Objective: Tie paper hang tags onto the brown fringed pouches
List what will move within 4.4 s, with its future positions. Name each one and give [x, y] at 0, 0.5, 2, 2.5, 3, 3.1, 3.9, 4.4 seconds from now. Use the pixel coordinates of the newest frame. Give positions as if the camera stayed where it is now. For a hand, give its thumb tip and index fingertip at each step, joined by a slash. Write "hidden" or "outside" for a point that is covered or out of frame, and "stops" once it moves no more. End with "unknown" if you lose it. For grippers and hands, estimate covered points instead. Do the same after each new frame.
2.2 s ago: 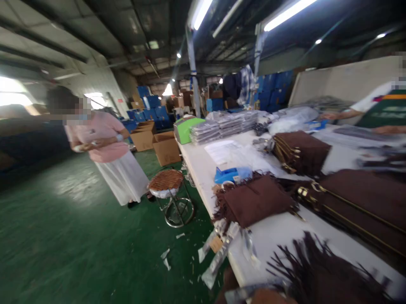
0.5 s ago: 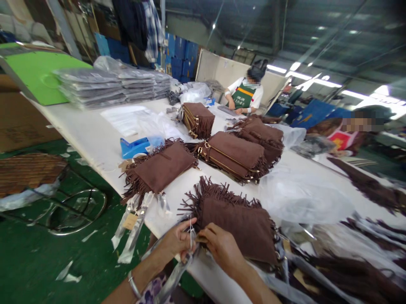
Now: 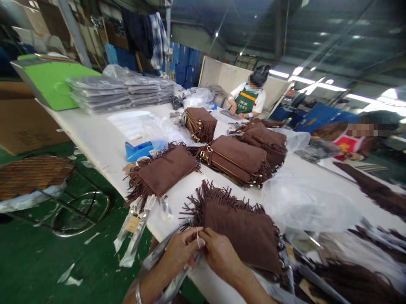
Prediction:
brown fringed pouch: [241, 231] [241, 231] [239, 228] [209, 203] [182, 181] [176, 168] [168, 164] [164, 162]
brown fringed pouch: hidden hidden hidden hidden [221, 221] [221, 221] [221, 221] [241, 229]
right hand: [205, 247]/[196, 244] [197, 260]/[191, 256] unknown

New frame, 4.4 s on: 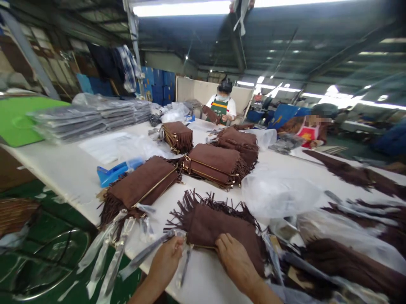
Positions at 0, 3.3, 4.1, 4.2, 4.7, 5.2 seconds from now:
brown fringed pouch: [222, 231] hidden [218, 247] stops
brown paper hang tag: hidden [344, 244] [276, 273] [271, 290] [241, 296] [225, 298]
right hand: [221, 249]/[217, 251] [367, 245]/[363, 248] [286, 274]/[284, 277] [279, 276]/[273, 277] outside/[191, 299] [197, 270]/[194, 277]

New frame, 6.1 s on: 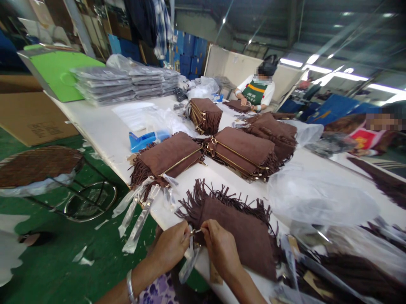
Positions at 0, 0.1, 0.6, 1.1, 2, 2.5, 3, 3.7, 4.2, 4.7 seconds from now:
brown paper hang tag: [215, 274] [215, 273] [215, 274] [215, 275] [208, 263] [204, 261] [198, 261] [197, 258] hidden hidden
left hand: [186, 236]/[188, 238] [186, 237]/[188, 238] [191, 232]/[189, 239] [189, 235]/[195, 235] [187, 216]/[188, 221] [194, 225]/[193, 226] [194, 222]/[192, 227] [192, 229]/[197, 223] [201, 250]/[200, 227] [201, 240]/[199, 228]
right hand: [206, 230]/[203, 233] [205, 229]/[202, 233] [201, 230]/[198, 234] [201, 231]/[197, 235] [198, 225]/[193, 227] [198, 221]/[198, 225] [200, 222]/[198, 226] [197, 261]/[192, 242] [197, 234]/[191, 239] [204, 239]/[201, 242]

